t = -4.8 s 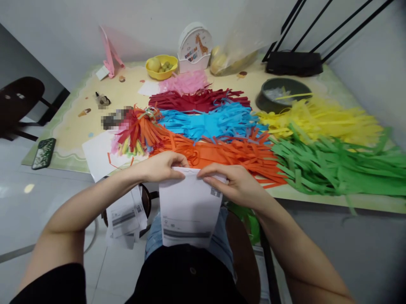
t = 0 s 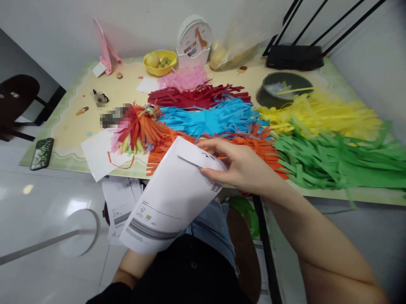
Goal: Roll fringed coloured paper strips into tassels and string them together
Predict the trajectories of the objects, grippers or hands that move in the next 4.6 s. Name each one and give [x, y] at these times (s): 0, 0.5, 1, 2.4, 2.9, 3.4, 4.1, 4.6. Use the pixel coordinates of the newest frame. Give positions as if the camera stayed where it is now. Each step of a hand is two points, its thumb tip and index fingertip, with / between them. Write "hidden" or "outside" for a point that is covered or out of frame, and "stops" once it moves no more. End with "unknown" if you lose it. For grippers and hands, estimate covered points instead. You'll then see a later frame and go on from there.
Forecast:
white printed packaging envelope: [173, 196] [172, 196] [177, 188] [110, 200] [73, 205] [108, 202] stops
multicoloured bunch of paper tassels: [138, 128] [138, 128] [138, 128] [135, 129] [146, 125] [141, 129] stops
short orange paper scrap: [110, 157] [110, 157] [110, 157] [110, 157] [90, 168] [83, 173] stops
thin orange paper strip: [128, 165] [128, 165] [128, 165] [128, 165] [128, 165] [125, 164] [121, 163] [127, 151]
right hand: [203, 168]/[194, 150] [199, 173]/[193, 156] [198, 163]/[200, 157] [119, 155]/[111, 148] [143, 141]/[140, 140] [129, 165]/[123, 163] [126, 164]/[119, 165] [125, 158]/[119, 150]

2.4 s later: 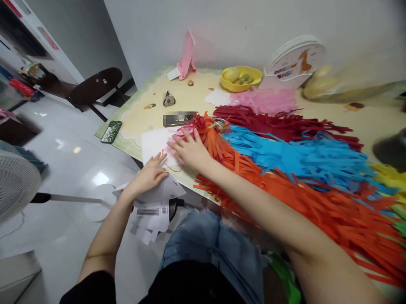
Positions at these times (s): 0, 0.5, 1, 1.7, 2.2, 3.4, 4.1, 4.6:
white printed packaging envelope: [155, 191] [122, 179] [149, 190] [146, 193] [150, 192] [200, 203] [166, 158] [164, 156]
multicoloured bunch of paper tassels: [202, 133] [208, 132] [205, 135] [205, 135] [205, 135] [205, 135] [201, 133] [209, 129]
short orange paper scrap: [162, 153] [143, 153] [139, 156] [139, 156] [139, 156] [139, 156] hidden hidden
thin orange paper strip: [175, 170] [175, 170] [174, 165] [172, 159] [186, 152] hidden hidden hidden
left hand: [167, 176]/[163, 182] [142, 167]/[141, 172] [165, 183]/[162, 188] [162, 181]/[159, 188] [161, 178]/[159, 186] [150, 175]/[156, 175] [170, 173]/[165, 162] [175, 175]/[179, 166]
right hand: [177, 152]/[171, 143] [201, 146]/[195, 144] [181, 165]/[174, 160] [176, 162]/[168, 160] [180, 157]/[178, 147] [225, 201]/[236, 166] [192, 132]/[203, 114] [223, 134]/[215, 121]

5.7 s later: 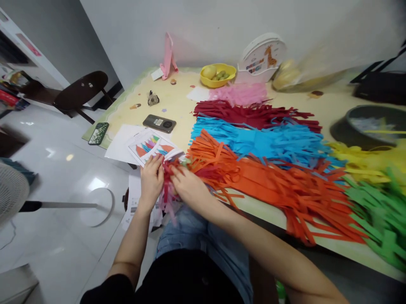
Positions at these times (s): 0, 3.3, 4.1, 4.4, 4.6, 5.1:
white printed packaging envelope: [152, 149] [212, 188] [225, 189] [233, 193] [223, 195] [227, 201]
multicoloured bunch of paper tassels: [173, 182] hidden [224, 189] [239, 173] stops
left hand: [161, 166]/[166, 157] [169, 189]/[167, 177] [212, 207]/[205, 197] [216, 208]/[208, 195] [214, 198]/[207, 192] [214, 198]/[205, 180]
right hand: [175, 178]/[170, 170] [321, 190]/[313, 168] [228, 210]/[228, 213] [245, 199]/[247, 193] [241, 196]/[241, 191] [266, 189]/[264, 181]

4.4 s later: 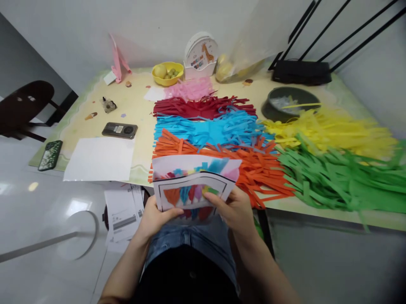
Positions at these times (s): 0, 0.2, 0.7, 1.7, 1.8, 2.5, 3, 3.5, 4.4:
white printed packaging envelope: [193, 190] [187, 194] [190, 200] [192, 208] [192, 208] [187, 205] stops
multicoloured bunch of paper tassels: [197, 169] [197, 166] [197, 168] [201, 179] [201, 180] [193, 174] [196, 176] [199, 179] [194, 180]
left hand: [183, 208]/[176, 197] [180, 200]/[175, 194] [179, 199]/[171, 183] [172, 190]/[170, 181] [173, 192]/[171, 182] [160, 186]/[158, 177] [164, 179]/[162, 177] [174, 187]/[170, 183] [169, 190]/[165, 187]
right hand: [202, 195]/[204, 187] [199, 192]/[199, 186] [216, 180]/[214, 174] [225, 173]/[222, 172] [224, 175]/[223, 172] [218, 177]/[223, 162] [216, 181]/[214, 183] [207, 181]/[206, 184] [213, 171]/[212, 172]

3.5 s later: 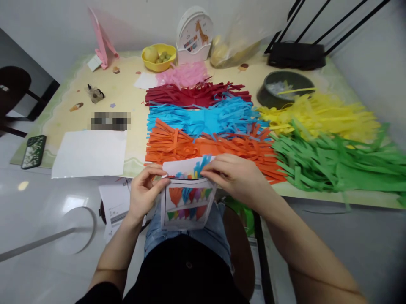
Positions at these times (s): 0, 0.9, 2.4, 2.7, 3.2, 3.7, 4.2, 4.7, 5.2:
white printed packaging envelope: [187, 198] [184, 198] [186, 201] [187, 202] [186, 201] [186, 205] stops
left hand: [169, 179]/[165, 175] [165, 183]/[160, 179] [164, 173]/[159, 164] [167, 176]/[164, 170] [164, 174]/[166, 166] [170, 177]/[183, 171] [180, 181]/[190, 175] [183, 176]/[192, 176] [180, 180]/[190, 178]
right hand: [202, 171]/[202, 175] [209, 161]/[208, 162] [211, 172]/[216, 161] [210, 178]/[208, 175] [210, 174]/[203, 169] [211, 179]/[198, 174] [203, 183]/[192, 176] [204, 177]/[192, 173] [203, 182]/[190, 177]

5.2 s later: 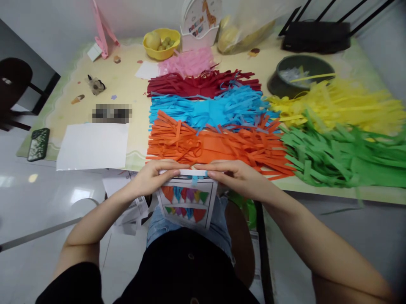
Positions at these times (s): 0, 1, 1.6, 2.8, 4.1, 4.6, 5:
white printed packaging envelope: [186, 199] [188, 197] [192, 199] [194, 198] [200, 198] [205, 200] [203, 200]
left hand: [182, 172]/[192, 171] [195, 176]/[203, 174] [202, 177]/[215, 176] [186, 162]/[197, 161] [199, 171]/[201, 167] [223, 173]/[215, 170] [226, 176]/[214, 173]
right hand: [205, 174]/[192, 170] [210, 183]/[203, 155] [216, 186]/[205, 156] [203, 171]/[198, 162] [224, 179]/[218, 164] [226, 181]/[216, 165] [223, 181]/[213, 164]

